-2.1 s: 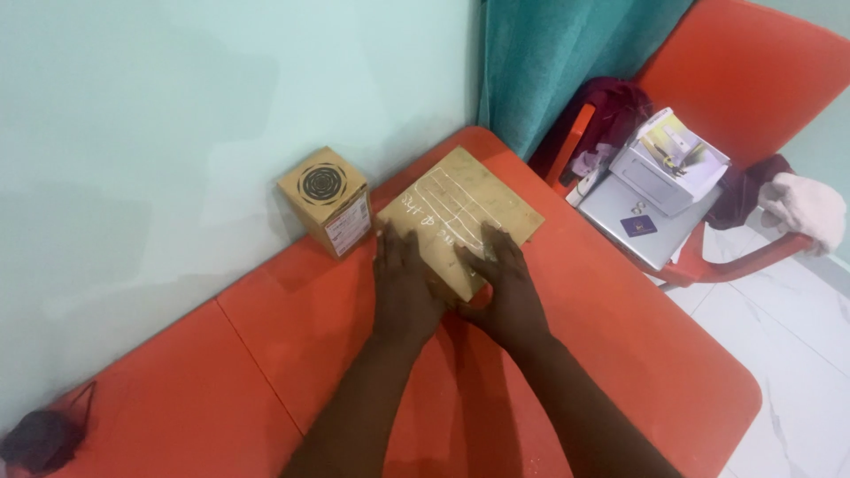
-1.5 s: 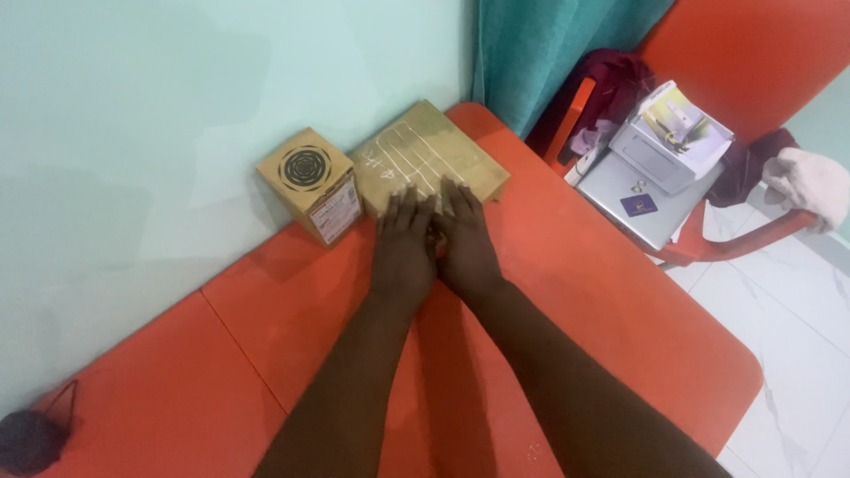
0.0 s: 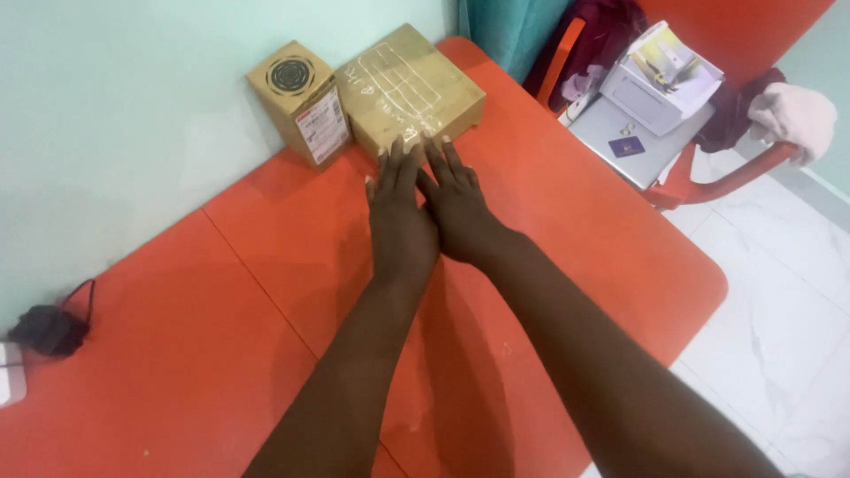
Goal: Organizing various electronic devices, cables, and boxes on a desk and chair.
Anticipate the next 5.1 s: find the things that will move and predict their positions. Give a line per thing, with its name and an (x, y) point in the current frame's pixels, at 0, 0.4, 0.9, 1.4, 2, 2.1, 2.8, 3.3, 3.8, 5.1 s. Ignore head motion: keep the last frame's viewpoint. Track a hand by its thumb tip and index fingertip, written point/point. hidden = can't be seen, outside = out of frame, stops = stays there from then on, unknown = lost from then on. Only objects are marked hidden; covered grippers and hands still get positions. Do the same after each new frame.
black remote control: hidden hidden hidden hidden outside outside outside outside outside (417, 247)
left hand: (425, 202)/(416, 147) (349, 345)/(362, 292) outside outside outside outside outside outside outside (386, 267)/(378, 249)
right hand: (426, 212)/(409, 160) (362, 329)/(353, 269) outside/(163, 473) outside outside outside outside outside outside (459, 251)/(469, 222)

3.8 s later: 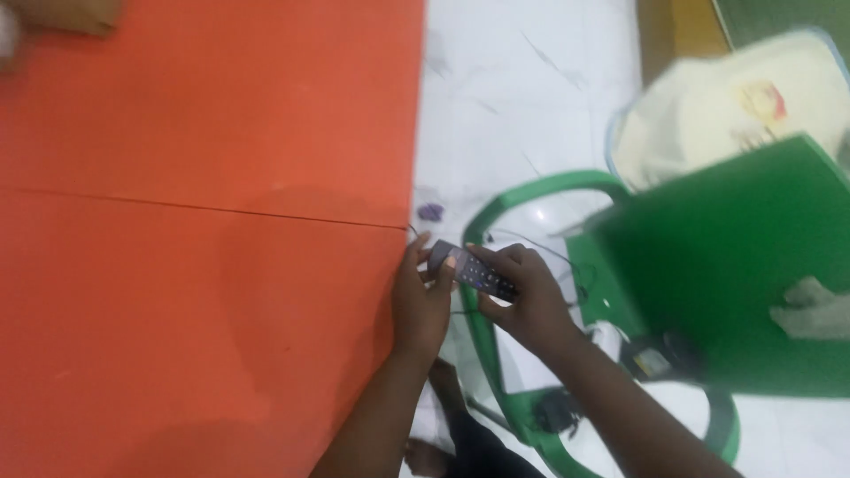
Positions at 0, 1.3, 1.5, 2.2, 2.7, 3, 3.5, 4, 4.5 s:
black remote control: (473, 272) (170, 33) (178, 25) (157, 1) (165, 12) outside stops
left hand: (450, 262)/(428, 235) (163, 71)/(152, 73) (175, 66)/(162, 67) (171, 43)/(152, 49) (198, 58)/(162, 61) (174, 31)/(125, 31) (134, 23)/(118, 10) (62, 160)/(53, 126) (137, 335)/(150, 285)
right hand: (486, 301)/(471, 249) (211, 23)/(203, 0) (207, 11)/outside (178, 3)/outside (197, 24)/outside (193, 25)/outside (166, 41)/outside (123, 158)/(90, 105) (202, 317)/(186, 249)

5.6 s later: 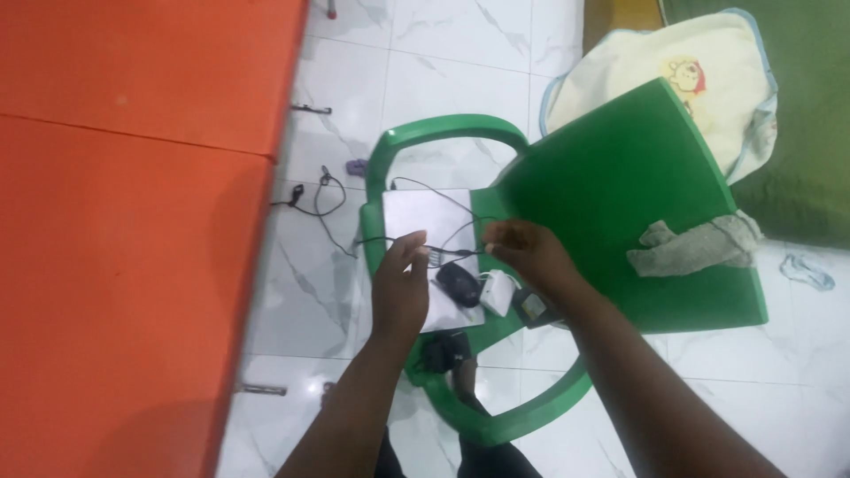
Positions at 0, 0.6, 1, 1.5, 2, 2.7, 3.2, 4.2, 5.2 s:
silver HP laptop: (433, 258) (433, 258) (433, 258) (429, 240) (431, 250) (419, 263) (437, 252) (81, 348) (124, 293)
black wired mouse: (458, 284) (458, 284) (458, 284) (458, 284) (448, 275) (448, 275) (469, 274) (118, 398) (144, 279)
pen with green end: (460, 308) (460, 308) (460, 308) (460, 308) (444, 302) (457, 312) (479, 316) (163, 436) (198, 345)
black laptop charger cable: (372, 240) (372, 240) (372, 240) (372, 240) (386, 226) (374, 246) (375, 219) (7, 279) (59, 289)
left hand: (423, 251)/(423, 236) (431, 248)/(431, 239) (425, 227)/(423, 210) (401, 252)/(370, 238) (401, 243)/(377, 248) (384, 242)/(364, 264) (386, 230)/(374, 253) outside outside
right hand: (490, 250)/(488, 236) (457, 276)/(460, 258) (451, 243)/(477, 217) (453, 233)/(489, 218) (445, 242)/(486, 218) (425, 245)/(445, 208) (445, 234)/(467, 193) (2, 464)/(55, 303) (81, 300)/(30, 239)

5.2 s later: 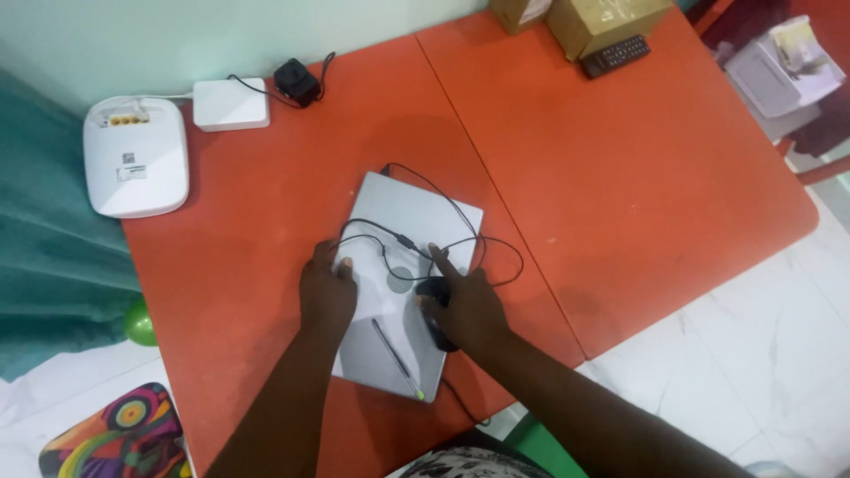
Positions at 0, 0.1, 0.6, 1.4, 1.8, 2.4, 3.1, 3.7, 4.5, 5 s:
black wired mouse: (440, 312) (449, 309) (485, 230) (517, 212) stops
black laptop charger cable: (364, 222) (362, 224) (349, 177) stops
left hand: (347, 260)/(336, 242) (347, 269)/(326, 243) (355, 284)/(331, 246) (354, 233)/(345, 184) (373, 217)/(361, 167) (379, 207)/(373, 157) (391, 211)/(364, 168) (398, 211)/(375, 174) (398, 208)/(388, 180) (393, 206)/(383, 179)
right hand: (419, 304)/(435, 244) (430, 302)/(441, 239) (478, 237)/(487, 188) (418, 193)/(402, 164) (380, 169)/(380, 166) (389, 165)/(383, 144) (400, 153)/(398, 158) (396, 156)/(401, 171) (418, 140)/(422, 150) (457, 156)/(464, 134)

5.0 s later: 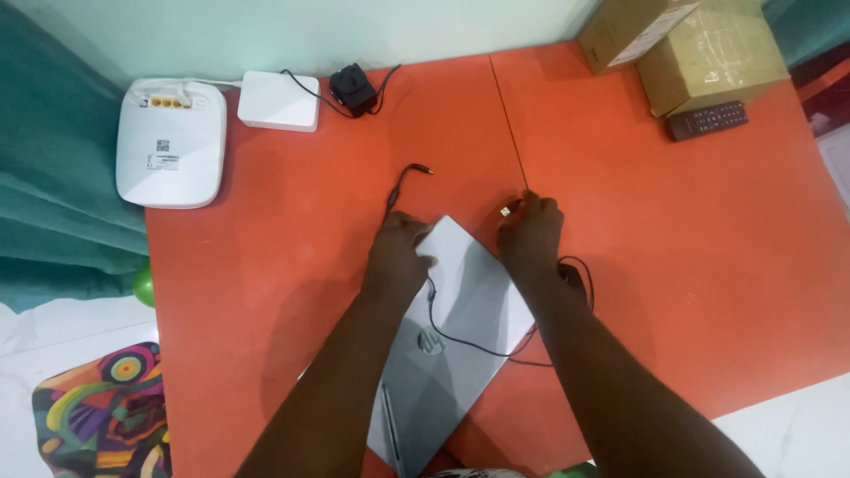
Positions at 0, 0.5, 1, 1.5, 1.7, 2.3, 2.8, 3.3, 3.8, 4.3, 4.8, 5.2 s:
silver HP laptop: (430, 341) (428, 353) (412, 357) (419, 338) (426, 327) (447, 288) stops
black laptop charger cable: (393, 197) (382, 236) (365, 242) (321, 270) (300, 322) (304, 371) outside outside outside outside stops
left hand: (432, 263)/(427, 229) (361, 280)/(361, 278) (357, 289)/(342, 290) (292, 315)/(276, 310) (275, 352)/(262, 351) (254, 440)/(248, 431) outside outside outside outside outside (505, 471)/(522, 434)
right hand: (513, 217)/(527, 194) (417, 295)/(409, 266) (305, 434)/(327, 339) (314, 433)/(304, 364) (322, 404)/(303, 349) (287, 439)/(292, 362) outside outside outside outside outside (517, 431)/(531, 399)

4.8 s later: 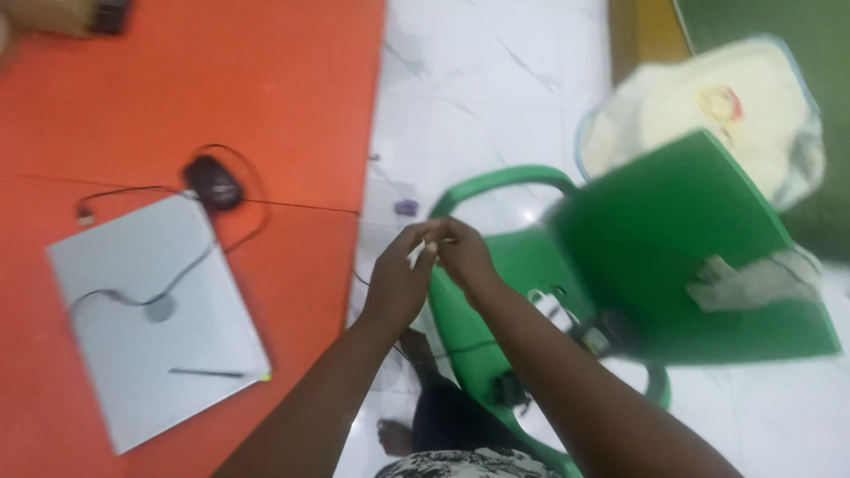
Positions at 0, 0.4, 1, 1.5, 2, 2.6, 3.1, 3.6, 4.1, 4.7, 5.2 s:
silver HP laptop: (159, 313) (159, 313) (193, 310) (195, 310) (205, 275) (208, 270) (213, 259) (146, 266) (28, 202) (46, 189) (45, 197)
pen with green end: (220, 373) (220, 373) (220, 373) (240, 374) (210, 359) (201, 346) (203, 320) (250, 273) hidden hidden hidden
left hand: (435, 246)/(437, 225) (222, 340)/(209, 311) (180, 401)/(100, 415) (194, 334)/(100, 347) (182, 310)/(80, 308) (141, 321)/(72, 393) (61, 359)/(68, 364) outside outside outside outside
right hand: (432, 244)/(427, 237) (272, 304)/(262, 279) (202, 347)/(178, 320) (146, 321)/(101, 299) (141, 203)/(97, 192) (106, 167)/(112, 168) (121, 168)/(131, 164) (47, 158)/(75, 145) outside/(45, 106) (28, 102)/(70, 113) (6, 109)/(12, 86)

